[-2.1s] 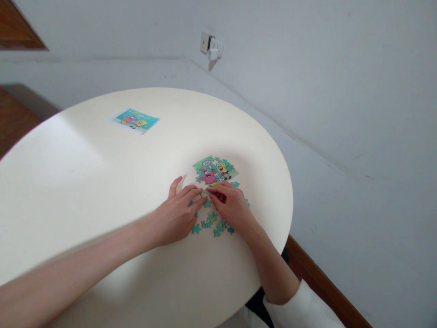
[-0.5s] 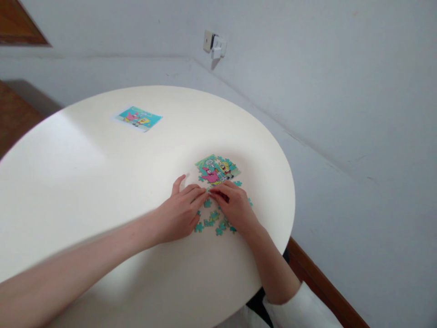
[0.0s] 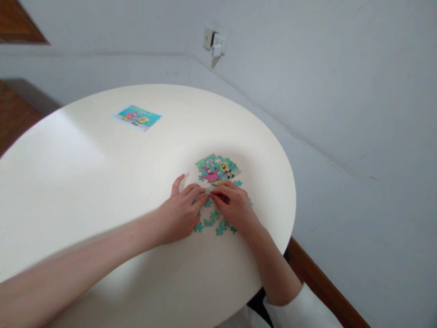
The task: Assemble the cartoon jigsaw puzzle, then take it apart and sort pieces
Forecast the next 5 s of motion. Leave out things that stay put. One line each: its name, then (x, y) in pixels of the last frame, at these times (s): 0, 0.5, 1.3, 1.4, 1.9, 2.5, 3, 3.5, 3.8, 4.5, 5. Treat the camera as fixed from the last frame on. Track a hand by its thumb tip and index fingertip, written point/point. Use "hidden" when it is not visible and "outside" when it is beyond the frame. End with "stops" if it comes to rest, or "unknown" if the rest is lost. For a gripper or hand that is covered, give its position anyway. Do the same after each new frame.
left hand: (196, 211)/(211, 198) (194, 210)/(210, 198) (195, 211)/(210, 200) (196, 211)/(209, 201) (195, 204)/(210, 199) (200, 204)/(213, 195) (198, 201)/(210, 196) (200, 201)/(214, 191) (200, 200)/(212, 191) stops
right hand: (213, 193)/(208, 197) (213, 194)/(209, 200) (213, 196)/(211, 204) (213, 196)/(211, 205) (225, 189)/(220, 191) (243, 202)/(238, 204) (243, 209)/(231, 203) (240, 208)/(229, 202) (240, 208)/(229, 203) (233, 220)/(222, 218) (228, 226)/(221, 221)

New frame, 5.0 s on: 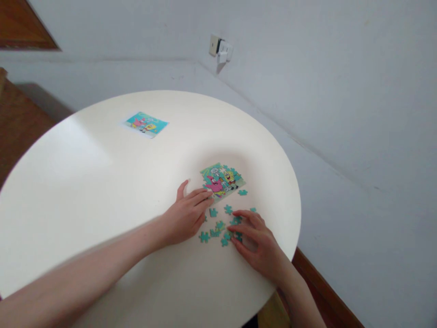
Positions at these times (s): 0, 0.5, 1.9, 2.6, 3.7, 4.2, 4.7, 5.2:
green and teal jigsaw piece: (231, 234) (233, 239) (250, 177) (243, 181) stops
left hand: (203, 210)/(217, 204) (208, 212)/(221, 203) (206, 211)/(216, 209) (206, 211)/(217, 209) (205, 211)/(217, 209) (196, 194)/(207, 195) (194, 192)/(204, 194) (197, 194)/(206, 195)
right hand: (233, 236)/(227, 230) (233, 236)/(235, 240) (252, 176)/(247, 173) (245, 179)/(242, 177) (249, 177)/(248, 173) stops

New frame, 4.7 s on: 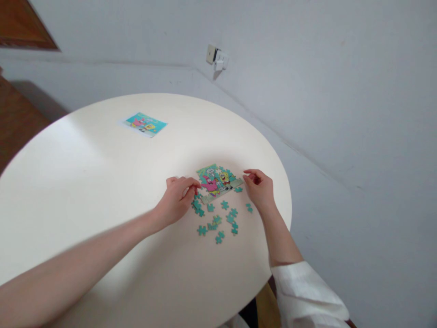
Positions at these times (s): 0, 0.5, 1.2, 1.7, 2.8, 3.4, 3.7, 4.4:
teal jigsaw piece: (196, 204) (196, 204) (196, 204) (196, 204) (196, 205) (196, 206) (193, 203) (196, 193)
left hand: (192, 187)/(202, 190) (195, 189)/(204, 191) (191, 187)/(201, 188) (194, 190)/(201, 188) (200, 217)/(202, 212) (200, 211)/(199, 213) (199, 209)/(198, 211) (193, 189)/(196, 193)

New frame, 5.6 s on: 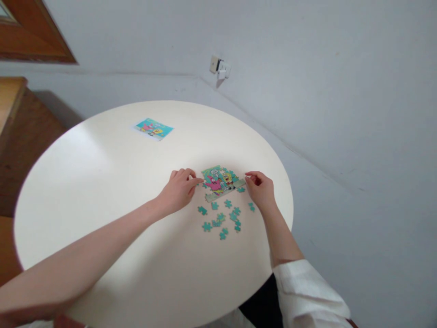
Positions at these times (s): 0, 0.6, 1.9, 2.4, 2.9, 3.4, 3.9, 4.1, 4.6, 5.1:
teal jigsaw piece: (202, 183) (198, 183) (194, 183) stops
teal and yellow-green jigsaw piece: (221, 218) (221, 218) (221, 218) (221, 218) (220, 216) (222, 215) (232, 163) (229, 161) (226, 164) (224, 165)
left hand: (192, 185)/(203, 182) (194, 187)/(205, 186) (193, 183)/(198, 185) (193, 184)/(198, 185) (199, 190)/(208, 187) (210, 207)/(218, 194) (210, 204)/(217, 194) stops
right hand: (246, 177)/(244, 175) (246, 177)/(244, 175) (250, 177)/(247, 176) (222, 217)/(214, 215) (221, 218)/(216, 216) (222, 217)/(218, 218) (231, 162)/(231, 161) (228, 160)/(229, 160) (225, 163)/(227, 164) (224, 164)/(223, 165)

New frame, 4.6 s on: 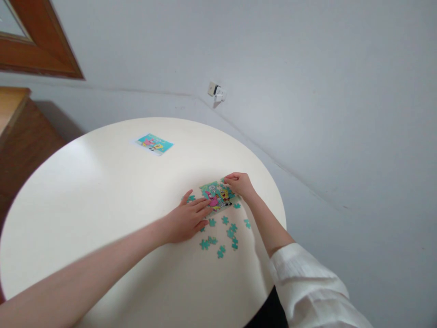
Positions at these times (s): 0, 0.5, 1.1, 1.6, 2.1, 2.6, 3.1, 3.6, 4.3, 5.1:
teal and yellow-green jigsaw piece: (223, 180) (221, 181) (212, 179) (201, 186) (197, 190) (200, 191) (198, 190) (197, 190) (197, 188) (203, 183)
right hand: (222, 179)/(224, 181) (221, 180)/(220, 181) (211, 179)/(209, 179) (201, 185)/(194, 188) (198, 189)/(192, 193) (206, 188)/(200, 187) (200, 190)/(195, 189) (200, 192)/(195, 187) (198, 191)/(194, 190) (204, 183)/(206, 182)

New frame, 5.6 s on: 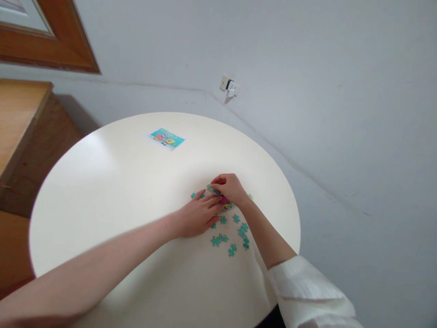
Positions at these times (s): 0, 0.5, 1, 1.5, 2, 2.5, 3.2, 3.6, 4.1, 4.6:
left hand: (218, 216)/(226, 209) (210, 200)/(213, 193) (211, 202)/(213, 191) (211, 202)/(212, 191) (208, 204)/(212, 192) (208, 192)/(205, 190) (203, 189)/(204, 188) stops
right hand: (211, 185)/(211, 186) (216, 184)/(213, 184) (222, 186)/(219, 180) (222, 187)/(218, 180) (222, 187)/(217, 181) (221, 188)/(216, 181) (219, 189)/(213, 183) stops

